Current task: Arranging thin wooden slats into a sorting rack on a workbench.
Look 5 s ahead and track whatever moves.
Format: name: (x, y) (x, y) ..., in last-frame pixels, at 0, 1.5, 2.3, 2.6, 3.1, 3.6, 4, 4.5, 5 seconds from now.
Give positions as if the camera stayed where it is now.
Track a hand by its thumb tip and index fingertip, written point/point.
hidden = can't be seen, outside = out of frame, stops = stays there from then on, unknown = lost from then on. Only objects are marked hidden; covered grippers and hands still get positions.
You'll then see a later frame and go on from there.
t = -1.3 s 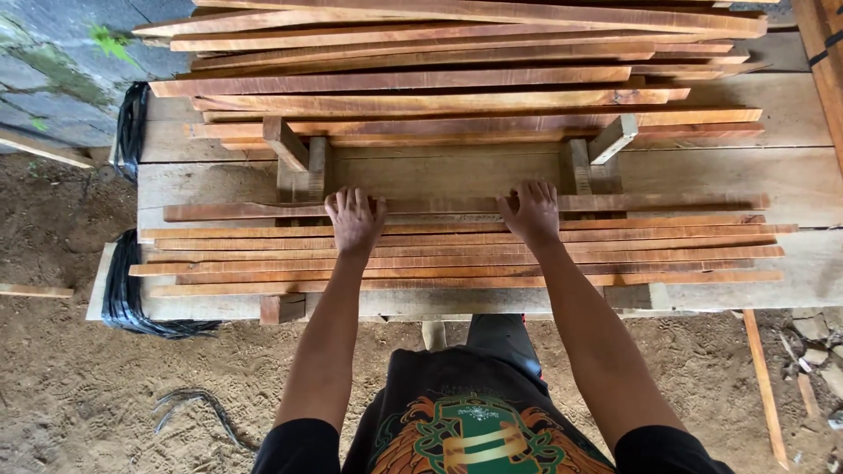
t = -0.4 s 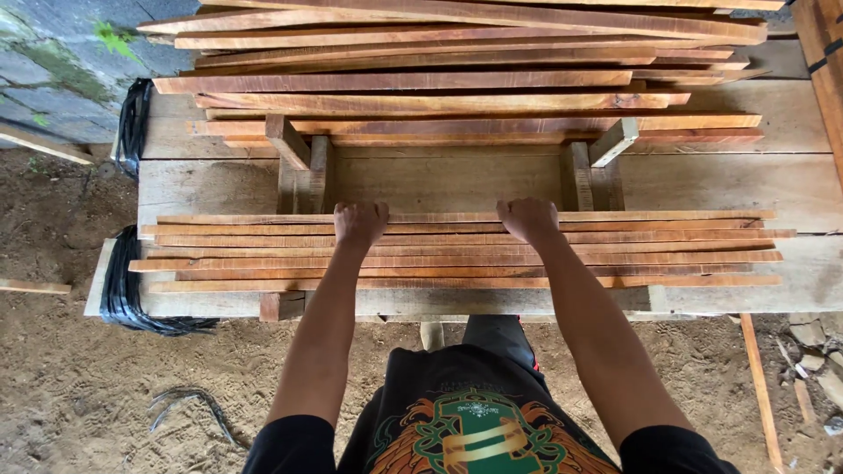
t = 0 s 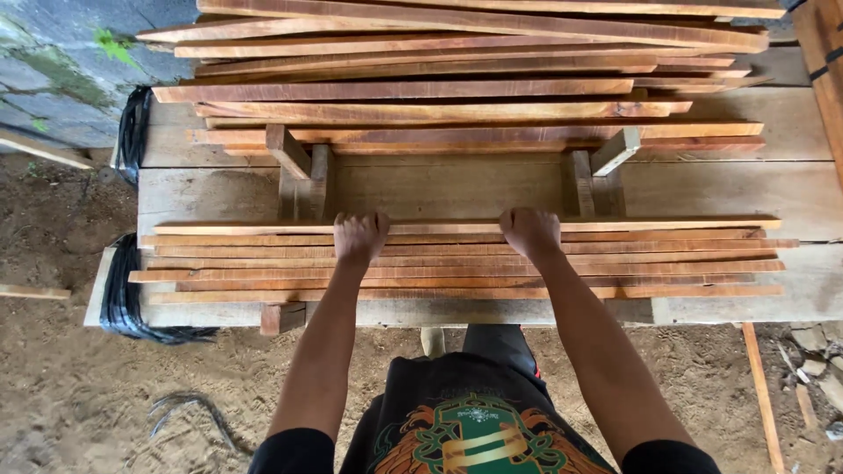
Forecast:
pale tan wooden slat: (482, 20) (482, 20) (482, 20) (482, 20) (470, 34) (471, 47) (471, 112) (474, 171) (473, 174)
left hand: (381, 214)/(378, 231) (387, 217)/(382, 228) (388, 205)/(376, 221) (384, 130)/(373, 141) (390, 37)/(386, 6) (374, 43)/(374, 32) (390, 131)/(361, 101) (389, 180)/(372, 163) (388, 172)/(377, 159)
right hand: (506, 216)/(517, 235) (480, 253)/(506, 225) (490, 204)/(510, 210) (515, 118)/(528, 129) (536, 41)/(547, 16) (543, 52)/(557, 24) (556, 103)/(577, 89) (522, 176)/(538, 160) (522, 168)/(528, 165)

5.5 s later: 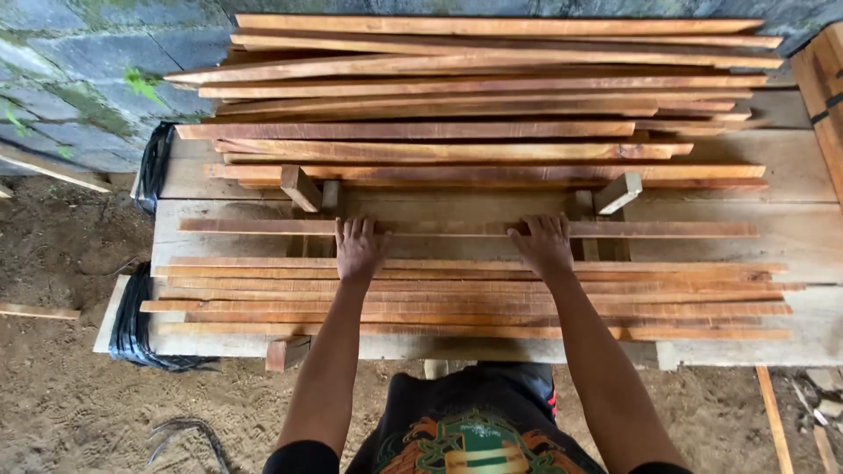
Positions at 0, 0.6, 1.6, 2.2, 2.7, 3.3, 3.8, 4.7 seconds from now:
reddish-brown wooden slat: (474, 265) (474, 265) (474, 265) (474, 265) (474, 265) (474, 265) (474, 265) (478, 247)
pale tan wooden slat: (466, 228) (465, 251) (458, 248) (451, 260) (458, 251) (465, 234) (468, 220) (468, 207)
left hand: (390, 235)/(373, 219) (383, 231)/(379, 238) (381, 257)/(381, 245) (383, 260)/(383, 247) (395, 262)/(395, 248) (399, 229)/(395, 221) (398, 216)/(389, 210) (410, 249)/(406, 245)
right hand: (509, 232)/(525, 219) (521, 235)/(529, 248) (503, 256)/(514, 247) (483, 297)/(501, 261) (498, 268)/(509, 252) (509, 234)/(511, 225) (521, 223)/(530, 219) (497, 244)/(507, 236)

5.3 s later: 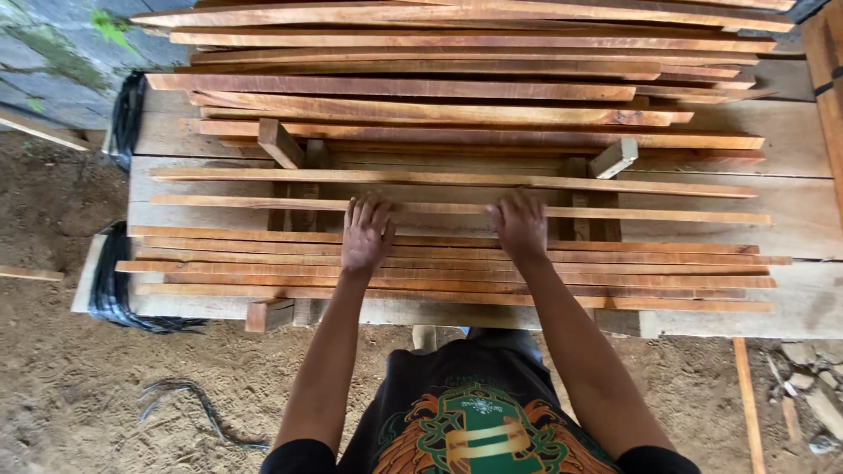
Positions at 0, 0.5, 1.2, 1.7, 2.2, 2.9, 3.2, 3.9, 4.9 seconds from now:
reddish-brown wooden slat: (461, 208) (465, 203) (464, 192) (462, 187) (463, 194) (461, 199) (464, 196) (463, 187) (463, 187)
orange wooden slat with dark knot: (445, 241) (445, 241) (445, 241) (445, 241) (445, 241) (445, 241) (445, 241) (449, 233) (447, 212)
left hand: (391, 219)/(390, 201) (387, 218)/(388, 196) (385, 214)/(382, 205) (387, 215)/(382, 203) (385, 214)/(380, 193) (389, 215)/(386, 197) (389, 217)/(385, 198) (407, 226)/(386, 241) (396, 217)/(393, 206)
right hand: (487, 203)/(500, 202) (499, 208)/(505, 198) (509, 207)/(509, 203) (504, 211)/(510, 199) (508, 206)/(512, 188) (505, 207)/(511, 195) (507, 209)/(508, 191) (476, 235)/(493, 243) (479, 223)/(491, 203)

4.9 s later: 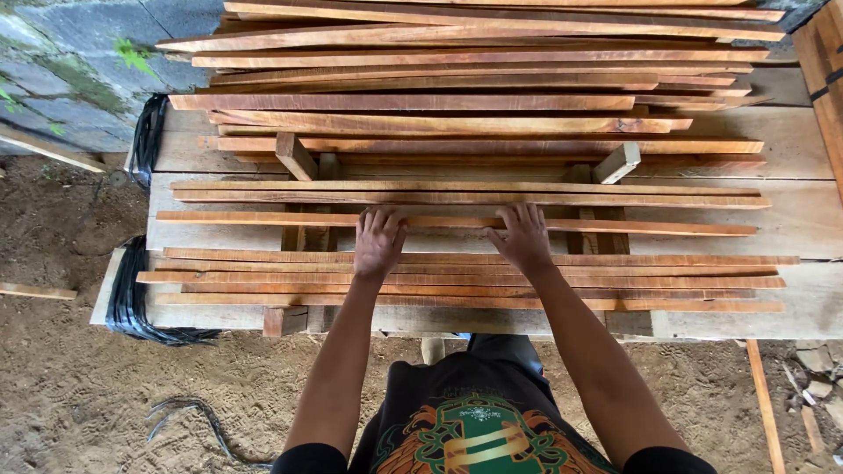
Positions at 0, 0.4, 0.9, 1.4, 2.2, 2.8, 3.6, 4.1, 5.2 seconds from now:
long orange wooden slat: (479, 259) (479, 259) (479, 259) (479, 259) (477, 245) (484, 231) (481, 215) stops
brown wooden slat: (466, 270) (466, 270) (466, 270) (466, 270) (466, 270) (466, 270) (466, 270) (466, 253) (469, 225)
left hand: (406, 226)/(404, 215) (401, 223)/(397, 222) (397, 223)/(395, 222) (401, 220)/(397, 221) (415, 243)/(412, 237) (406, 236)/(405, 226) (407, 237)/(407, 228) (420, 246)/(414, 241) (409, 238)/(407, 224)
right hand: (487, 231)/(499, 212) (494, 221)/(508, 236) (494, 219)/(501, 228) (495, 220)/(505, 219) (473, 256)/(487, 235) (498, 222)/(509, 232) (486, 247)/(494, 243) (469, 245)/(483, 244) (489, 239)/(499, 224)

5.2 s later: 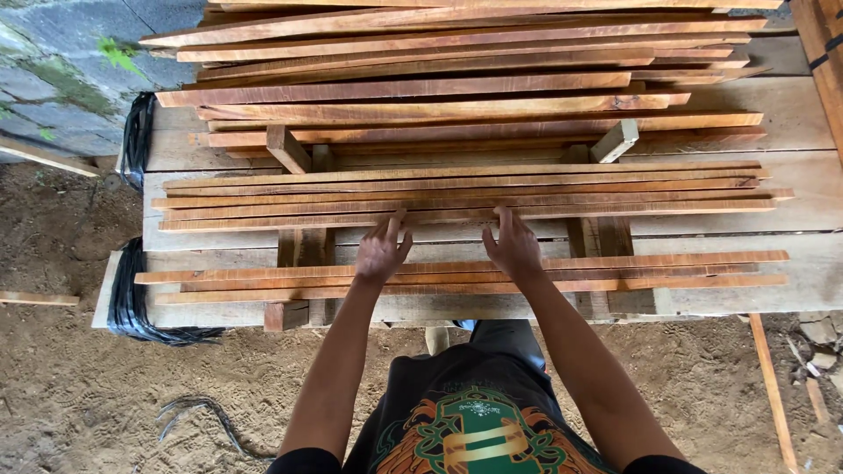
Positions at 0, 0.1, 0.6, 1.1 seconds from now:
left hand: (407, 230)/(404, 216) (405, 230)/(404, 219) (414, 245)/(409, 251) (425, 246)/(413, 247)
right hand: (487, 229)/(497, 212) (488, 228)/(496, 216) (463, 269)/(484, 270) (465, 244)/(491, 259)

